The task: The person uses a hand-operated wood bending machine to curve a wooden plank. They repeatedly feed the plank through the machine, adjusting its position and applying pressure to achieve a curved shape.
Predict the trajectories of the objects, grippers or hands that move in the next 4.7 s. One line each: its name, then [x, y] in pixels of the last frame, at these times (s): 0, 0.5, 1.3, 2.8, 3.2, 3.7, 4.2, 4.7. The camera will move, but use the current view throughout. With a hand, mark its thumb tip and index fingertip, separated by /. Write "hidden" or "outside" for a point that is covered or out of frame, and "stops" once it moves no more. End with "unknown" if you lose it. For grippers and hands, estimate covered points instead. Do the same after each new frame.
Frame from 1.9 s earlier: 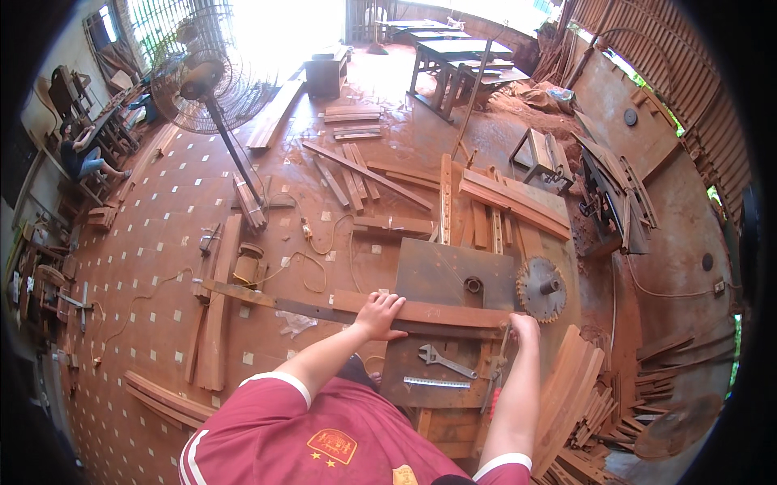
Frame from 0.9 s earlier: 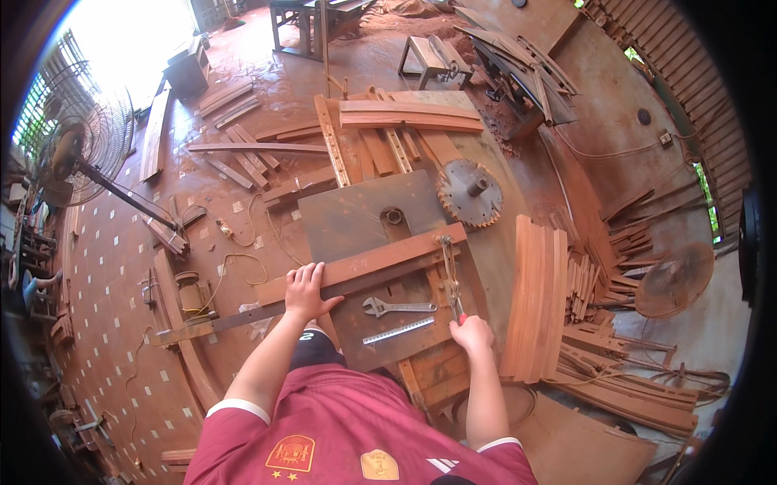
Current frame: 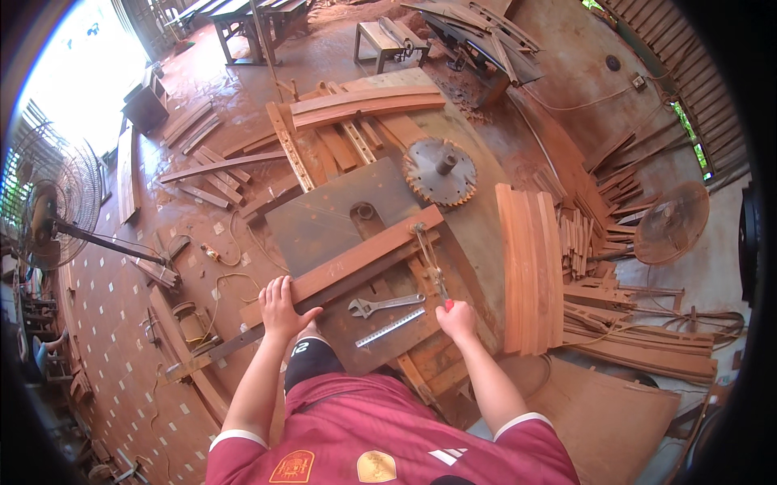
curved wooden plank: [345, 264] [341, 263] [341, 260] [339, 263] [343, 262] [343, 246] [337, 241] [327, 250]
red-handled toggle clamp: [435, 272] [434, 271] [432, 269] [432, 272] [431, 274] [424, 261] stops
sliding metal table with fence: [358, 274] [356, 271] [357, 270] [366, 273] [366, 271] [356, 260] [351, 252] [348, 259]
left hand: [319, 309]/[287, 277] [315, 304]/[284, 276] [314, 301]/[283, 274] [295, 300]/[277, 283] [298, 304]/[275, 286] [295, 293]/[268, 271] [290, 285]/[266, 266] [292, 283]/[269, 273]
right hand: [443, 306]/[448, 312] [442, 303]/[447, 310] [440, 299]/[444, 307] [445, 304]/[447, 311] [441, 303]/[444, 313] [434, 292]/[438, 300] stops

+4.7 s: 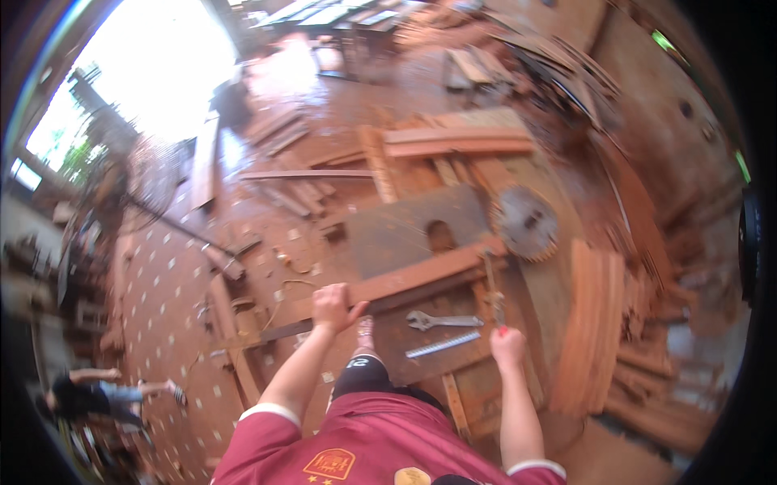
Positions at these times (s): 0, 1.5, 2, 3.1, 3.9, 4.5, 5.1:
curved wooden plank: [406, 278] [413, 285] [408, 279] [403, 265] [394, 245] [378, 244] [375, 254]
red-handled toggle clamp: [495, 298] [497, 307] [497, 301] [493, 287] [485, 264] [499, 259] [498, 269]
sliding metal table with fence: [425, 290] [431, 298] [428, 291] [420, 278] [412, 255] [417, 248] [414, 261]
left hand: [366, 303]/[346, 289] [364, 312]/[346, 295] [364, 305]/[345, 289] [359, 289]/[340, 273] [354, 268]/[336, 254] [362, 260]/[343, 247] [361, 272]/[342, 259]
right hand: [496, 329]/[499, 338] [500, 338]/[504, 347] [501, 333]/[503, 341] [496, 314]/[499, 325] [489, 293]/[493, 302] [498, 284]/[505, 293] [498, 294]/[506, 301]

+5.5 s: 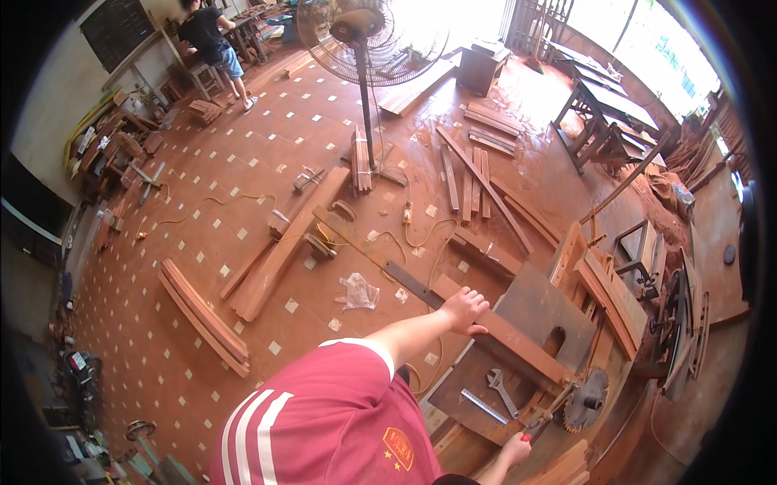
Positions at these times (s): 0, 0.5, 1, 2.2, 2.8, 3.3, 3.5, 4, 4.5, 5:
curved wooden plank: [505, 332] [497, 345] [489, 354] [482, 369] stops
red-handled toggle clamp: [541, 420] [535, 424] [529, 427] [532, 442] [530, 446] [529, 441] [530, 440] [530, 441] [523, 441] [517, 437]
sliding metal table with fence: [512, 358] [504, 367] [497, 373] [491, 388] [488, 388] [492, 382] stops
left hand: [484, 332]/[482, 306] [474, 342]/[472, 317] [467, 352]/[466, 325] [463, 366]/[459, 342] [461, 366]/[459, 341] [462, 361]/[460, 337] [462, 361]/[461, 336] [463, 362]/[460, 338] [459, 360]/[458, 334] [456, 359]/[456, 332]
right hand: [522, 433]/[518, 441] [512, 442]/[508, 449] [504, 450]/[501, 456] [503, 458]/[496, 468] [521, 453]/[513, 468] [526, 446]/[519, 463] [527, 446]/[519, 463] [520, 448]/[524, 461] [520, 454]/[510, 472] [516, 453]/[509, 469]

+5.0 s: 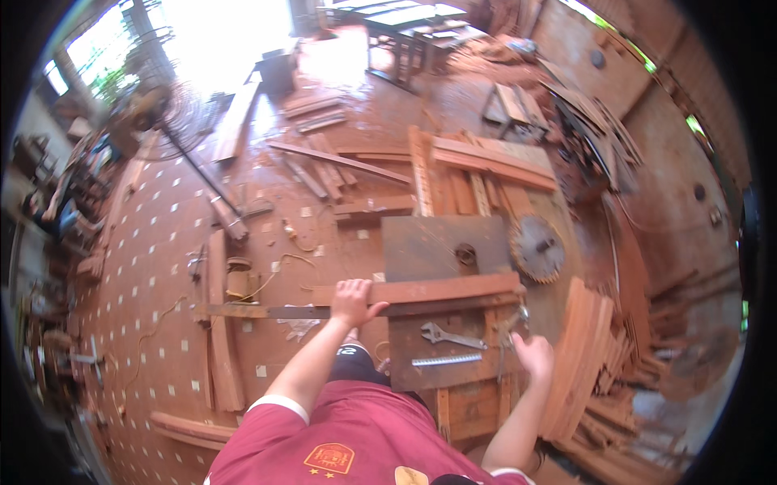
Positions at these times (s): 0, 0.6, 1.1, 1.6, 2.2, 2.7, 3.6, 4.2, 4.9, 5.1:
curved wooden plank: [419, 291] [421, 287] [388, 252] [441, 168] [488, 155] [497, 149] stops
curved wooden plank: hidden hidden hidden hidden hidden hidden [587, 371] [609, 362] [634, 348] [658, 352]
left hand: [386, 305]/[369, 285] [381, 300]/[367, 280] [341, 264]/[325, 244] [406, 177]/[391, 162] [474, 158]/[462, 147] [471, 181]/[473, 157] [345, 307]/[324, 282] [366, 313]/[337, 290] [365, 314]/[336, 291] [396, 317]/[372, 288]
right hand: [513, 336]/[524, 353] [509, 345]/[517, 358] [506, 349]/[511, 360] [505, 359]/[513, 371] [508, 365]/[514, 378] [503, 365]/[510, 379] [557, 415]/[568, 420] [571, 397]/[586, 403] [579, 421]/[582, 433] [576, 427]/[574, 430]

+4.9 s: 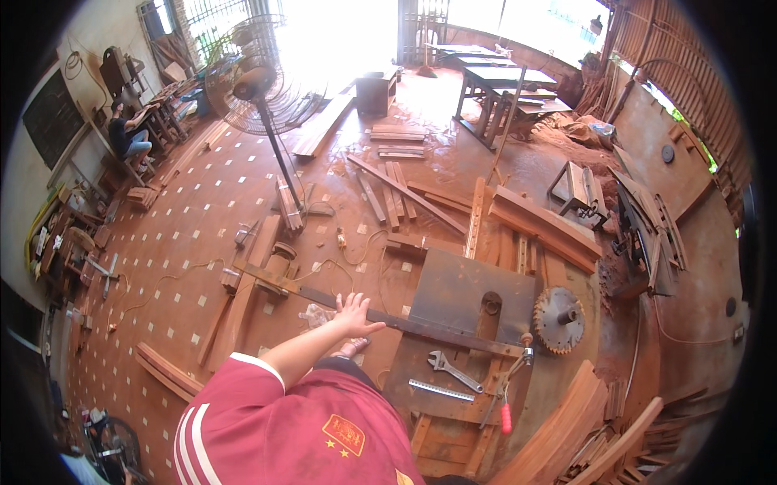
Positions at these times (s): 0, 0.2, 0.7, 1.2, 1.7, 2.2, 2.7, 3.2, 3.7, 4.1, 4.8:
curved wooden plank: [622, 444] [642, 448] [548, 299] [425, 244] [404, 240] [403, 293] [416, 304] [420, 301] [435, 316] [442, 320] [449, 318]
red-handled toggle clamp: [507, 386] [507, 386] [507, 386] [507, 386] [507, 386] [507, 386] [511, 376] [512, 380] [512, 377] [518, 369] [502, 390]
left hand: [383, 327]/[365, 299] [410, 337]/[399, 306] [467, 386]/[499, 341] [430, 351]/[441, 320] [378, 289]/[369, 268] [394, 313]/[391, 288] [407, 323]/[407, 297] [400, 317]/[401, 293] [416, 329]/[420, 302] [433, 325]/[435, 307] [432, 321]/[435, 306]
right hand: outside outside [460, 420]/[462, 405] [412, 384]/[426, 366] [480, 403]/[486, 398] [507, 404]/[525, 401] [496, 405]/[515, 402] [496, 405]/[508, 405] [494, 404]/[506, 404] [510, 379]/[518, 384] [520, 351]/[506, 357]

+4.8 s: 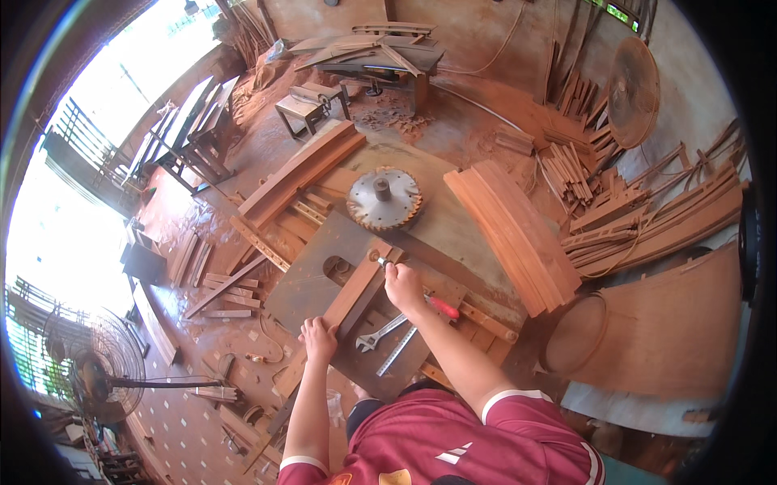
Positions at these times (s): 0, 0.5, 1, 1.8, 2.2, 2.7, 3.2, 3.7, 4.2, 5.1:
red-handled toggle clamp: [420, 292] [422, 292] [411, 281] [414, 287] [412, 285] [404, 279] [399, 272] [401, 272] [395, 279] [390, 284]
left hand: [334, 328]/[322, 319] [335, 328]/[323, 319] [336, 326]/[323, 318] [311, 356]/[289, 350] [313, 363]/[292, 360] [312, 359]/[290, 356] [310, 352]/[288, 350] [320, 357]/[290, 350] [328, 361]/[292, 351] [330, 364]/[295, 355]
right hand: [387, 262]/[390, 275] [387, 264]/[387, 278] [422, 301]/[441, 302] [432, 309]/[443, 315] [429, 314]/[444, 317] [428, 300]/[442, 305] [431, 293]/[442, 298] [434, 292]/[444, 295] [429, 296]/[453, 297] [390, 257]/[420, 272]

